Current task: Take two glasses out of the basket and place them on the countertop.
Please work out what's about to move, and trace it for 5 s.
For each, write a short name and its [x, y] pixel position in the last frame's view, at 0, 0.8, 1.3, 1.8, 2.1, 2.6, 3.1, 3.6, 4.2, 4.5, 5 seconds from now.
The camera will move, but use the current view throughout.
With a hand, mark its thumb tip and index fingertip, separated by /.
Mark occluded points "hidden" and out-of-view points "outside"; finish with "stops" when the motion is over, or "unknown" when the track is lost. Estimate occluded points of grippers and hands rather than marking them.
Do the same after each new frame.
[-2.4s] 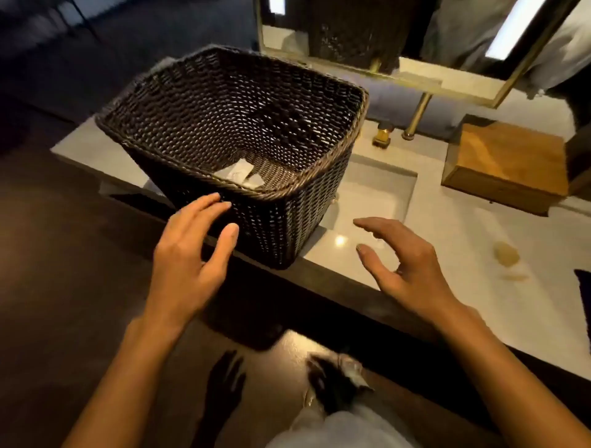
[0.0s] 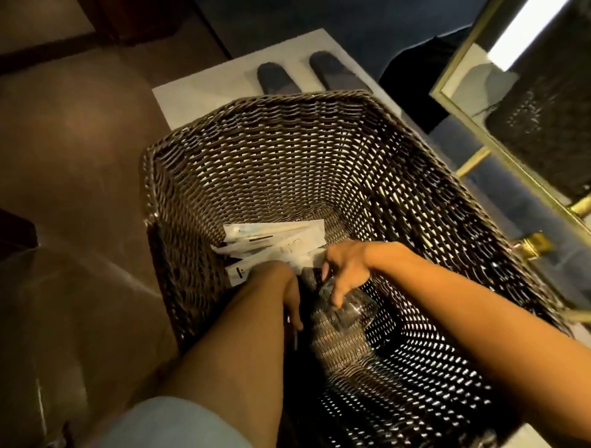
clear drinking glass: hidden [522, 269] hidden hidden hidden outside outside outside outside outside outside
clear drinking glass: [346, 305] outside hidden hidden hidden outside outside outside outside outside outside
left hand: [298, 331]/[278, 312] [555, 312]/[546, 170] unknown
right hand: [335, 311]/[325, 282] outside unknown

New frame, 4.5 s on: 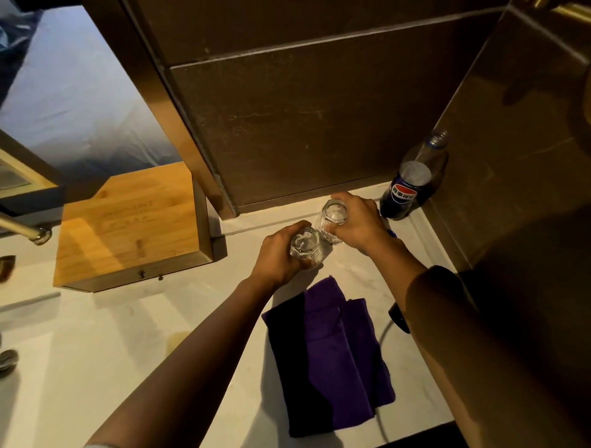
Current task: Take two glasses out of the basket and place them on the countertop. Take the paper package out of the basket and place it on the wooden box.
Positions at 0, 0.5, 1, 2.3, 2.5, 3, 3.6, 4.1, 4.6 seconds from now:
clear drinking glass: [307, 247] [309, 246] [291, 258] hidden hidden hidden hidden hidden hidden
clear drinking glass: [333, 219] [334, 221] [311, 232] hidden hidden hidden hidden hidden hidden
left hand: [318, 261]/[309, 227] [318, 262]/[305, 218] [239, 291]/[238, 261] unknown
right hand: [327, 229]/[334, 196] [331, 235]/[337, 194] [314, 238]/[293, 215] outside outside outside outside outside outside

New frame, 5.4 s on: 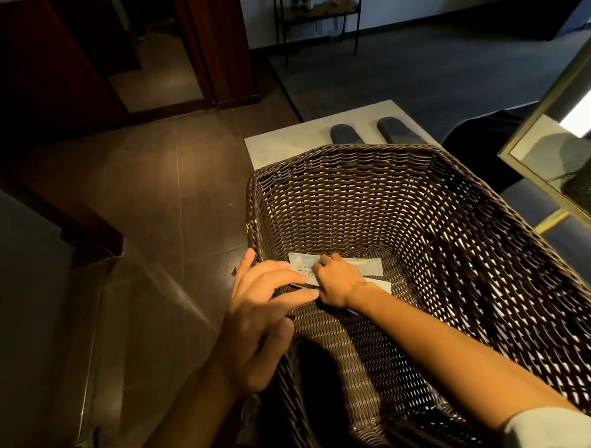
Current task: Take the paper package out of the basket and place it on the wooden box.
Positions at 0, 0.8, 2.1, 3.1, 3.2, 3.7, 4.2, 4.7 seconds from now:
bunch of white paper packages: [336, 277] [333, 272] [342, 286] [346, 278] [367, 276] outside outside outside
left hand: [290, 299]/[315, 287] [287, 296]/[317, 287] [283, 296]/[309, 283] [284, 300]/[313, 290] [285, 301]/[312, 292] [287, 304]/[311, 303] [337, 385]/[344, 364] outside
right hand: [315, 287]/[316, 267] [339, 288]/[333, 271] [345, 309]/[341, 299] [339, 292]/[332, 266] [349, 290]/[342, 266] [533, 426]/[530, 413] outside outside

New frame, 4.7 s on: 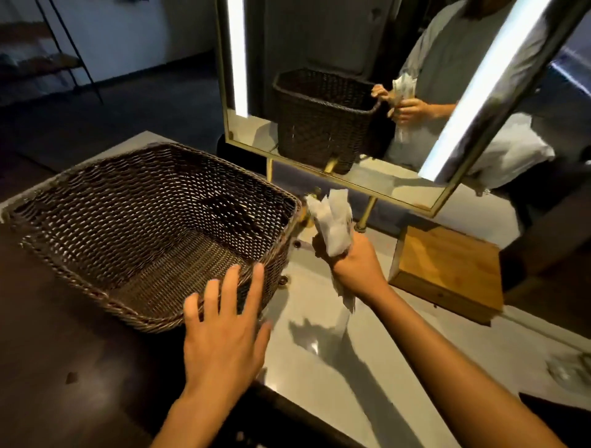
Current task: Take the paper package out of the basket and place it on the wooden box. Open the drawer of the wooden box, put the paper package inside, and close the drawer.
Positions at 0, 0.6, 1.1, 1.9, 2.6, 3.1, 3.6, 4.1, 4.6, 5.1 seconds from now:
bunch of white paper packages: [336, 240] [480, 272] [473, 281] [467, 276] [470, 275] [471, 275] [468, 280] [447, 308] [431, 310] [444, 310]
wooden box drawer: [440, 297] [440, 297] [438, 296] [435, 301] [438, 308] [441, 315] stops
left hand: [263, 328]/[249, 272] [449, 322]/[433, 294] [444, 295]/[451, 305] [440, 300]/[446, 310] [437, 325]/[452, 337] [439, 334]/[453, 352] [414, 343]/[411, 312] [408, 346]/[416, 304] [410, 344]/[418, 304] [426, 300]/[418, 275]
right hand: [316, 246]/[321, 241] [468, 275]/[472, 255] [448, 275]/[461, 254] [443, 274]/[456, 252] [446, 273]/[458, 253] [448, 272]/[461, 259] [442, 276]/[462, 264] [428, 306]/[436, 292] [412, 317]/[422, 296] [438, 310]/[437, 289]

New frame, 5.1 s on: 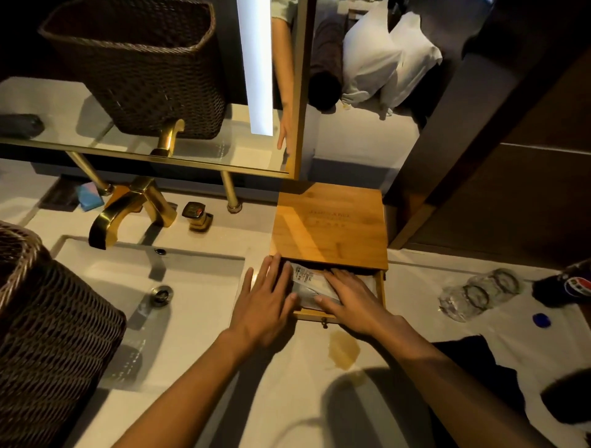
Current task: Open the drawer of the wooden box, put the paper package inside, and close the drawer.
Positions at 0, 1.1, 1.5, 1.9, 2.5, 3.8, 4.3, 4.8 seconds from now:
bunch of white paper packages: [328, 287] [337, 274] [336, 277] [338, 279] [341, 278] [333, 231] stops
wooden box drawer: [328, 298] [328, 298] [328, 298] [328, 298] [328, 298] [324, 301] [325, 287] [325, 277]
left hand: [296, 292]/[289, 259] [320, 297]/[315, 267] [319, 303]/[314, 271] [323, 318]/[311, 288] [329, 311]/[314, 283] [318, 222]/[318, 198] stops
right hand: [316, 295]/[316, 266] [316, 292]/[331, 265] [315, 296]/[328, 272] [320, 310]/[335, 277] [318, 290]/[320, 270] [316, 323]/[308, 333] [318, 301]/[311, 310] [320, 281]/[315, 289]

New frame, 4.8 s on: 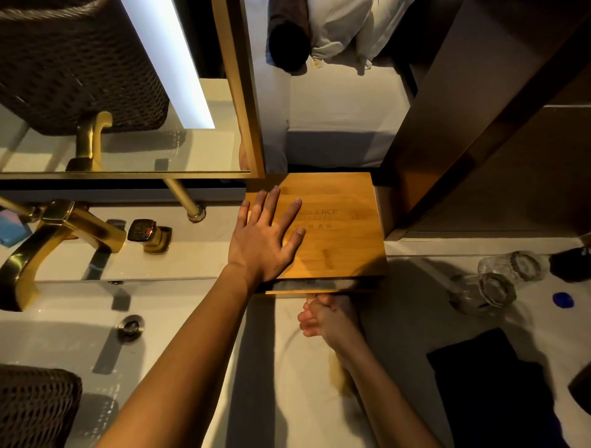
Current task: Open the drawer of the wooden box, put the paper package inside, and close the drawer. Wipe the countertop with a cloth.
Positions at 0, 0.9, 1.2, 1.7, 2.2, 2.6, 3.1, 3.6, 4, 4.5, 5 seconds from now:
folded purple cloth: [494, 394] [494, 394] [494, 394] [507, 423] [494, 421] [394, 378] [409, 430] [345, 380] [409, 387] outside [307, 362]
left hand: [299, 227]/[295, 196] [294, 241]/[285, 207] [278, 297]/[267, 258] outside/[222, 431] outside/[221, 425] outside/[221, 423] outside/[209, 431] outside/[208, 425] outside/[205, 424] outside/[201, 426] outside/[198, 426]
right hand: [309, 297]/[304, 308] [312, 285]/[315, 309] [417, 336]/[411, 339] [485, 423]/[493, 388] [461, 403]/[477, 364] [363, 364]/[370, 325] [382, 422]/[378, 379] [315, 379]/[313, 338] [383, 384]/[383, 340] outside/[288, 444] [274, 364]/[277, 322]

